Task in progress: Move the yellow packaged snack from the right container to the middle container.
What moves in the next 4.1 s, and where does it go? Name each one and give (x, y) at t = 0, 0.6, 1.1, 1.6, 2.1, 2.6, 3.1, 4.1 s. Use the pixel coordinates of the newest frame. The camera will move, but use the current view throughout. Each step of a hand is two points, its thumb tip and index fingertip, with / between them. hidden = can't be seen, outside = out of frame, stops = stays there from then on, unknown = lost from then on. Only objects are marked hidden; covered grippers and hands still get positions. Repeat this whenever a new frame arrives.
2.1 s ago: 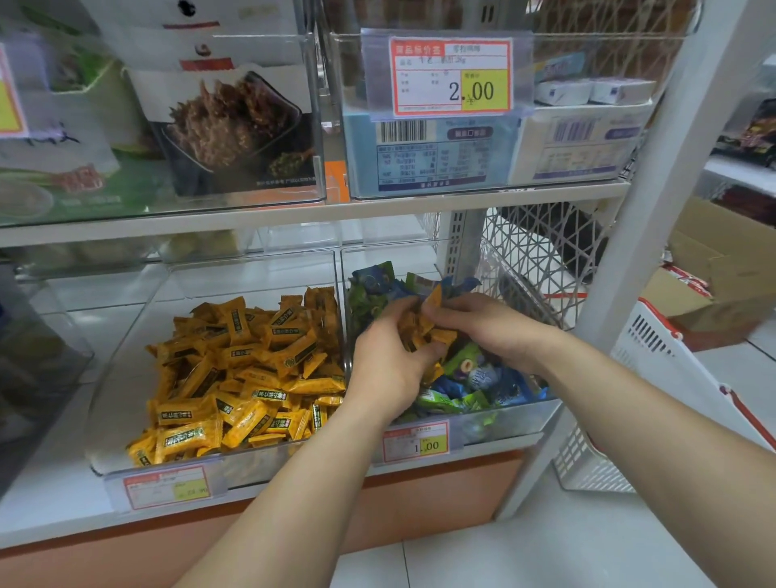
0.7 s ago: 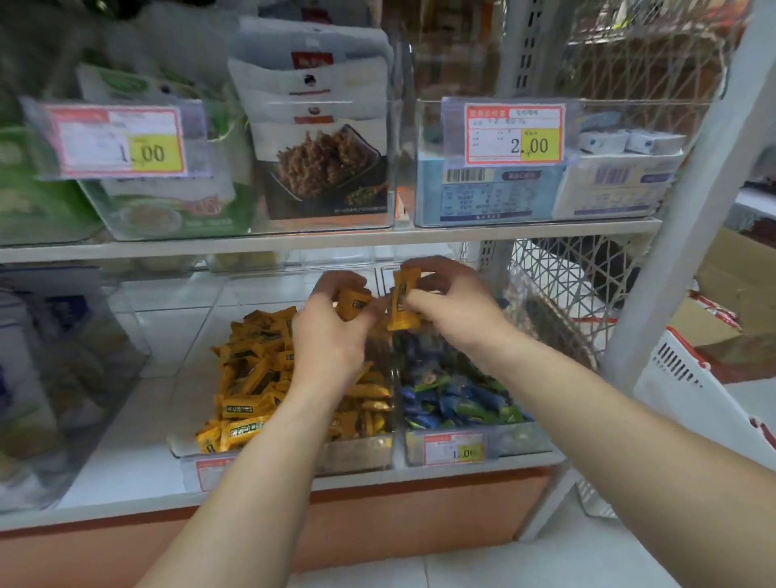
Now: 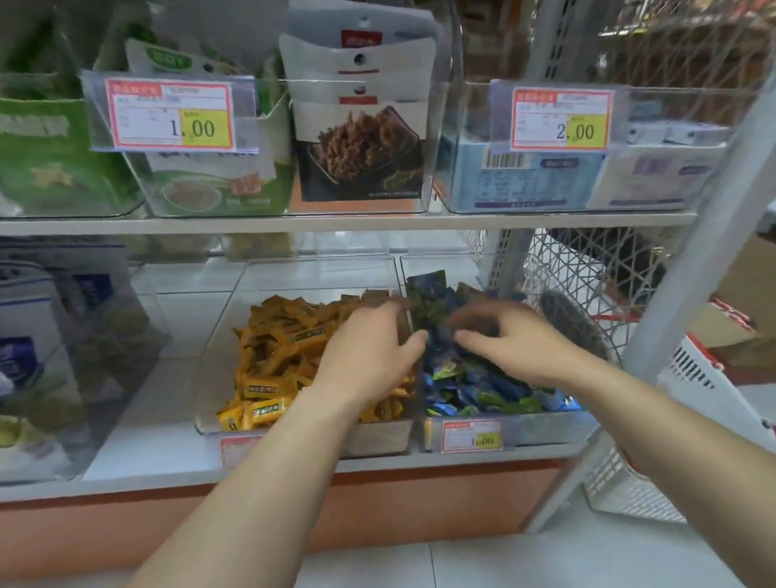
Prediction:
yellow snack packet: hidden hidden hidden hidden hidden hidden (440, 325) (414, 334)
left hand: (424, 326)/(409, 307) (427, 348)/(415, 312) (425, 346)/(413, 313) (425, 348)/(410, 309) (425, 347)/(412, 311) (427, 348)/(412, 311) (449, 336)/(449, 312) (424, 334)/(423, 316)
right hand: (452, 332)/(442, 322) (468, 355)/(464, 329) (433, 415)/(418, 401) (440, 395)/(432, 387) (463, 318)/(458, 314) (429, 447)/(440, 421) (457, 316)/(453, 316) (456, 419)/(448, 404)

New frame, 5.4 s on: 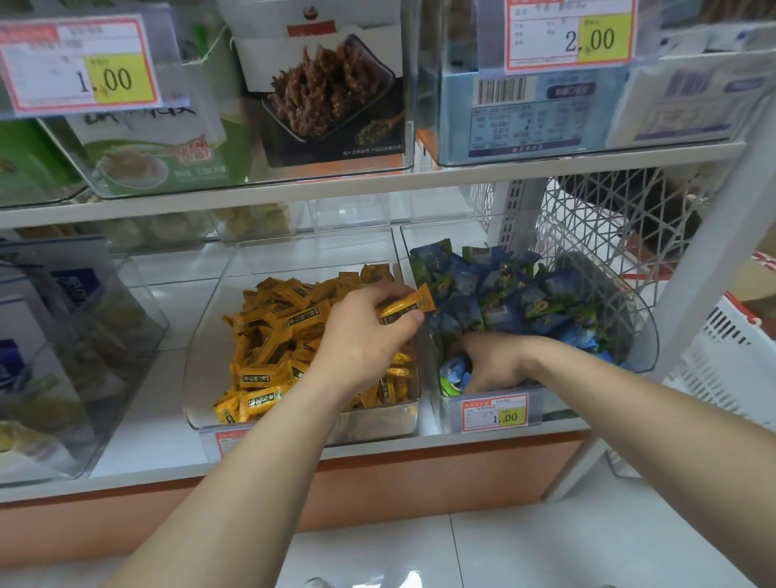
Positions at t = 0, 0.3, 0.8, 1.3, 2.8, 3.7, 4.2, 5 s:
left hand: (419, 308)/(417, 288) (417, 304)/(409, 284) (419, 306)/(412, 286) (419, 307)/(412, 287) (367, 296)/(342, 263) (441, 345)/(413, 289) stops
right hand: (460, 401)/(449, 373) (457, 353)/(448, 323) (438, 404)/(436, 405) (447, 441)/(436, 373) (451, 318)/(443, 313) (434, 386)/(418, 342) (479, 313)/(480, 266) (444, 359)/(476, 356)

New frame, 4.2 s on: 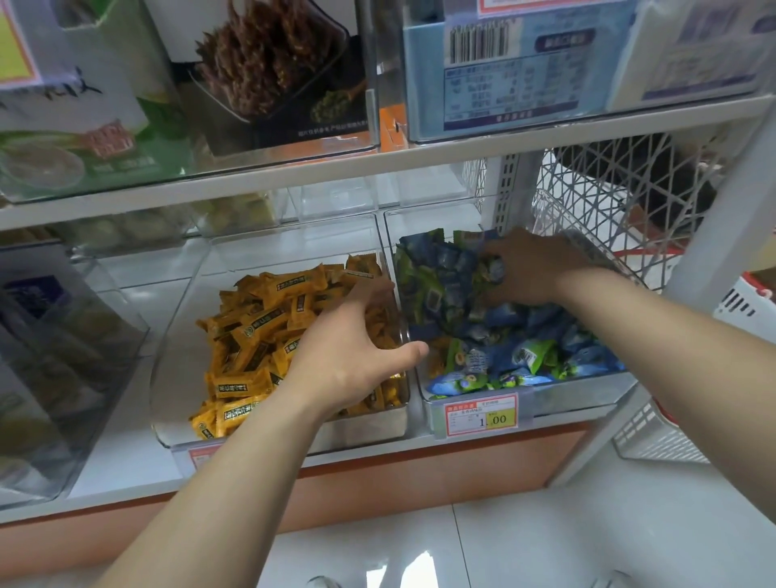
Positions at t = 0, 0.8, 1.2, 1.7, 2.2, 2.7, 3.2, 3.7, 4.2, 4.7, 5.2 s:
pair of yellow snack packets: hidden hidden hidden hidden hidden hidden (466, 297) (481, 298) (372, 267) hidden hidden
left hand: (430, 344)/(400, 283) (427, 346)/(397, 283) (428, 345)/(395, 283) (428, 348)/(396, 284) (427, 345)/(394, 282) (428, 346)/(394, 283) (456, 324)/(419, 249) (506, 314)/(488, 256) (395, 274)/(384, 242) (425, 319)/(396, 295) (426, 319)/(400, 284)
right hand: (472, 303)/(473, 252) (436, 355)/(471, 350) (449, 385)/(434, 327) (434, 373)/(456, 345) (437, 372)/(445, 323) (448, 362)/(449, 339) (454, 304)/(454, 290) (481, 283)/(463, 305) (502, 286)/(478, 271) (431, 282)/(405, 273) (423, 276)/(416, 278)

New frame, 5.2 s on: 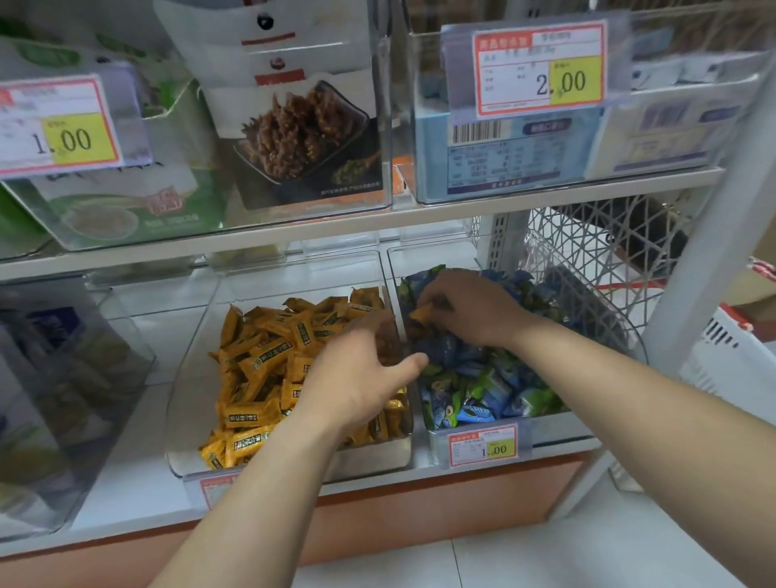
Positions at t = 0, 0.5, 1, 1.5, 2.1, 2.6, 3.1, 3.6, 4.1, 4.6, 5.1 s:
bunch of yellow snack packets: hidden hidden hidden hidden hidden (440, 309) (349, 315) hidden hidden hidden hidden
yellow snack packet: hidden hidden hidden hidden hidden hidden hidden hidden (438, 348) (415, 306) hidden
left hand: (429, 353)/(404, 319) (356, 316)/(333, 292) (431, 371)/(404, 328) (430, 374)/(402, 319) (431, 374)/(402, 323) (446, 340)/(414, 275) (363, 322)/(359, 290) (418, 345)/(399, 305) (416, 342)/(397, 306) (417, 314)/(412, 292) (509, 321)/(497, 308)
right hand: (424, 310)/(418, 312) (438, 290)/(429, 285) (417, 356)/(416, 337) (413, 360)/(413, 349) (414, 360)/(412, 360) (426, 314)/(423, 306) (420, 276)/(415, 281) (414, 380)/(419, 378) (427, 362)/(424, 353) (475, 297)/(475, 294) (518, 310)/(534, 280)

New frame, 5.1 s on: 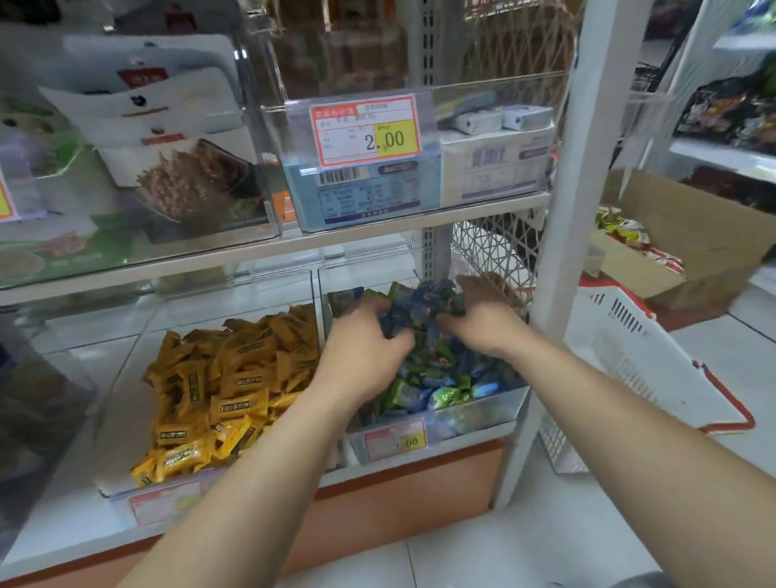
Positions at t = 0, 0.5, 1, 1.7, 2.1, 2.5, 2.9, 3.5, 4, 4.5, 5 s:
yellow snack packet: hidden hidden hidden hidden hidden (416, 336) (413, 337) (435, 306) (435, 356) (457, 290) (456, 351)
left hand: (410, 327)/(402, 316) (397, 301)/(355, 319) (403, 284)/(409, 302) (405, 349)/(390, 318) (417, 312)/(411, 298) (415, 339)/(400, 334) (419, 329)/(415, 323) (413, 294)/(415, 292) (386, 369)/(361, 359) (454, 380)/(453, 362) (444, 366)/(433, 375)
right hand: (430, 316)/(447, 288) (392, 289)/(422, 282) (404, 281)/(404, 302) (429, 309)/(422, 309) (427, 375)/(426, 339) (424, 388)/(421, 348) (418, 385)/(419, 342) (435, 318)/(428, 314) (436, 359)/(442, 356) (454, 299)/(459, 306) (452, 357)/(450, 348)

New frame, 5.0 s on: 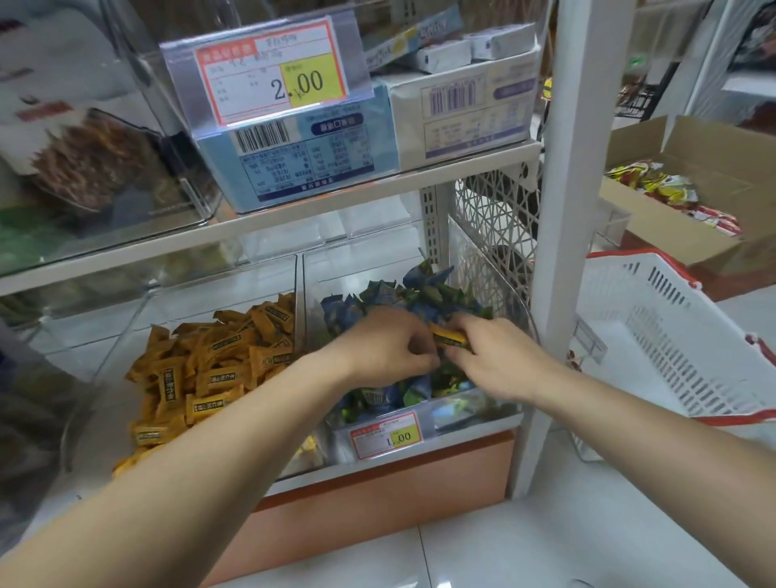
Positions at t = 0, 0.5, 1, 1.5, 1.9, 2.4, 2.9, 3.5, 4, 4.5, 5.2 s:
yellow snack packet: (450, 337) (449, 327) (449, 302) (457, 289) (463, 311) (455, 321) (456, 303) (413, 319) (346, 319) hidden hidden
yellow snack packet: hidden hidden (433, 334) (452, 309) (456, 331) (453, 337) (446, 326) hidden hidden hidden hidden
yellow snack packet: hidden hidden hidden hidden hidden (417, 386) (425, 344) (428, 346) (374, 338) hidden hidden
left hand: (435, 355)/(424, 365) (439, 386)/(425, 394) (422, 329)/(419, 317) (441, 347)/(440, 364) (461, 377)/(472, 363) (435, 382)/(447, 380) (414, 333)/(422, 330) (422, 317)/(420, 288) (365, 312)/(351, 295) (263, 314)/(249, 292) (444, 369)/(443, 358)
right hand: (444, 345)/(444, 334) (452, 331)/(450, 320) (440, 307)/(438, 311) (458, 293)/(453, 280) (466, 316)/(468, 304) (459, 327)/(460, 319) (455, 308)/(450, 289) (422, 320)/(403, 327) (384, 311)/(378, 299) (444, 362)/(436, 330) (467, 412)/(457, 378)

